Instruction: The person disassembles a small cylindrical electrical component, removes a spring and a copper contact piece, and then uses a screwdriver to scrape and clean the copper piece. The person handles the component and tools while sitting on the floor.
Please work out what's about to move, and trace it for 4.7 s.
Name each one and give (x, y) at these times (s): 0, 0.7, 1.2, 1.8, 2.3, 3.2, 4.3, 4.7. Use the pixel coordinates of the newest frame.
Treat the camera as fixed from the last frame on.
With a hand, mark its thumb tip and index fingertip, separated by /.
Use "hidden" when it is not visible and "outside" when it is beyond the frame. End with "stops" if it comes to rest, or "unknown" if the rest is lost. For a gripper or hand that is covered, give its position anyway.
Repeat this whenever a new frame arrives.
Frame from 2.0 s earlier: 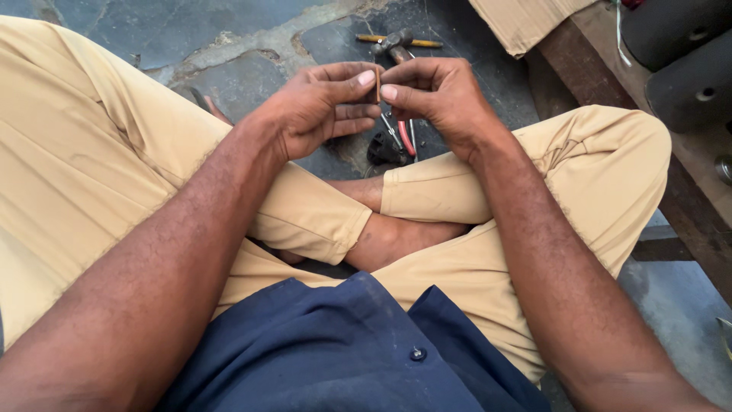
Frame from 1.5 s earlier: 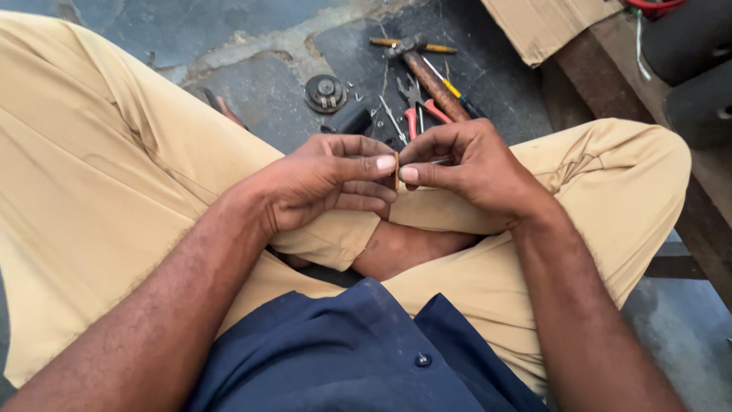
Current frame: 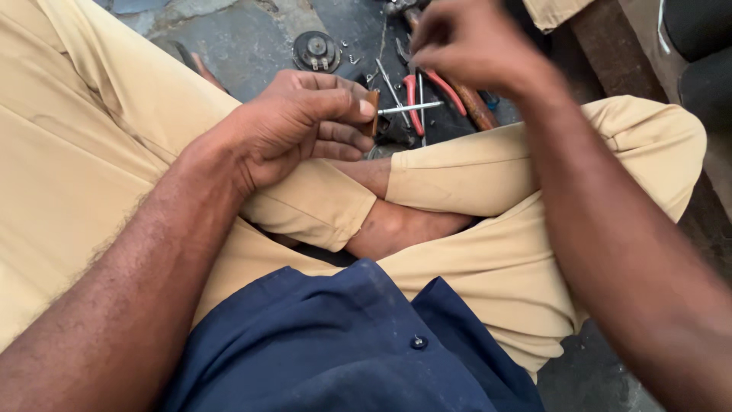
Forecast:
flat copper contact piece with a hole: (373, 113) (383, 120) (386, 117) (376, 82) (403, 79) (410, 49) outside outside
thin steel plunger rod: (408, 108) (416, 118) (418, 114) (403, 75) (394, 83) (406, 99) (391, 60) (390, 59)
left hand: (368, 103)/(375, 104) (379, 114)/(377, 116) (380, 112)/(384, 114) (364, 80)/(367, 84) (361, 87)/(360, 79) (370, 114)/(376, 99) (355, 74)/(362, 71) (354, 72)/(359, 71)
right hand: (421, 61)/(421, 49) (403, 92)/(399, 79) (412, 60)/(403, 43) (373, 121)/(364, 67) (403, 109)/(394, 65) (406, 78)/(406, 35) outside/(413, 5) outside/(435, 0)

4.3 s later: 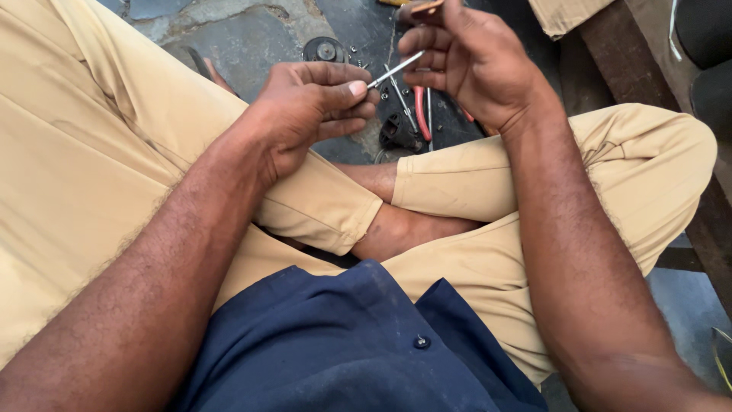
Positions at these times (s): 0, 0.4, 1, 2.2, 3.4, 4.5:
flat copper contact piece with a hole: (427, 7) (444, 9) (437, 15) (389, 77) (398, 176) (393, 156)
yellow and black screwdriver with blue cap: hidden hidden hidden hidden (482, 60) (457, 68)
left hand: (360, 84)/(366, 81) (359, 82)/(363, 80) (358, 83)/(364, 80) (390, 103)/(386, 102) (396, 201)/(411, 171) (393, 174)/(412, 153)
right hand: (455, 1)/(415, 18) outside/(437, 12) (459, 2)/(435, 18) (398, 64)/(395, 55) (484, 85)/(510, 68) (425, 79)/(439, 81)

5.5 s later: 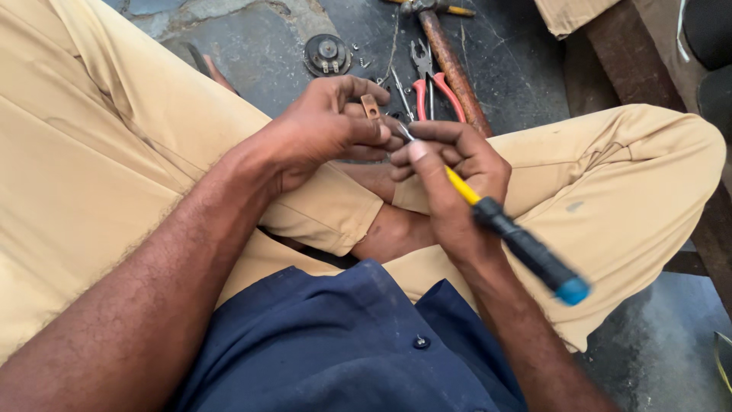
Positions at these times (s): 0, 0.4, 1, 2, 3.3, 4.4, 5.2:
flat copper contact piece with a hole: (371, 108) (377, 114) (384, 118) (401, 107) stops
yellow and black screwdriver with blue cap: (485, 209) (454, 212) (456, 184) (503, 182) (503, 191) stops
left hand: (386, 129)/(388, 99) (367, 82)/(395, 107) (379, 94)/(402, 109) (394, 101)/(414, 91) (395, 107)/(404, 93) stops
right hand: (419, 147)/(416, 130) (399, 151)/(402, 126) (398, 129)/(400, 112) (429, 117)/(421, 106) (430, 123)/(422, 114) (434, 122)/(420, 123) (437, 124)/(420, 124)

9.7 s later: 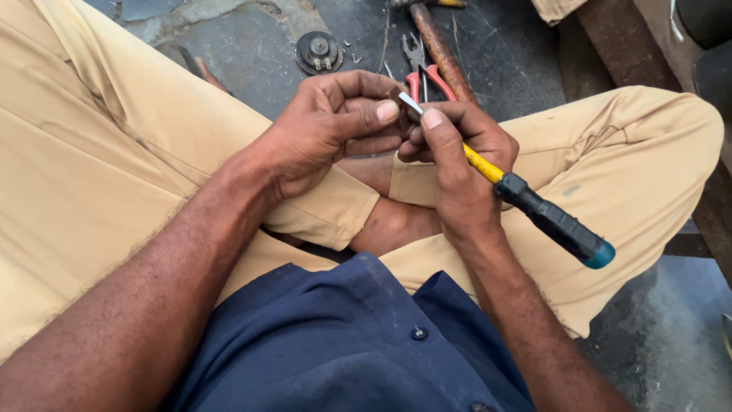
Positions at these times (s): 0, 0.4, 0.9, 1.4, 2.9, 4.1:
right hand: (433, 116)/(416, 119) (432, 118)/(415, 123) (442, 117)/(429, 120) (427, 121)/(417, 120) (430, 120)/(424, 130) (432, 119)/(427, 130)

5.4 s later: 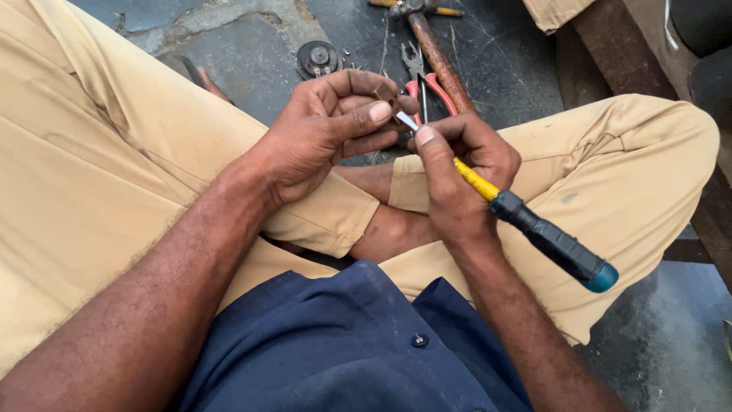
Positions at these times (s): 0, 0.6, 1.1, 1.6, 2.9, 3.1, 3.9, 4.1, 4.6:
yellow and black screwdriver with blue cap: (503, 203) (503, 202) (503, 205) (501, 206) (501, 205) (501, 204) (487, 203) (482, 203) (481, 200)
left hand: (381, 107)/(389, 92) (380, 108)/(387, 92) (379, 107)/(386, 91) (380, 105)/(386, 88) (381, 101)/(385, 86) (378, 98)/(385, 79) (378, 104)/(386, 74) (379, 104)/(387, 74) (382, 106)/(390, 80)
right hand: (430, 129)/(425, 140) (428, 129)/(426, 142) (429, 129)/(427, 142) (431, 130)/(429, 142) (429, 131)/(426, 142) (434, 126)/(431, 133) (422, 128)/(416, 131) (417, 130)/(413, 133) (415, 129)/(411, 130)

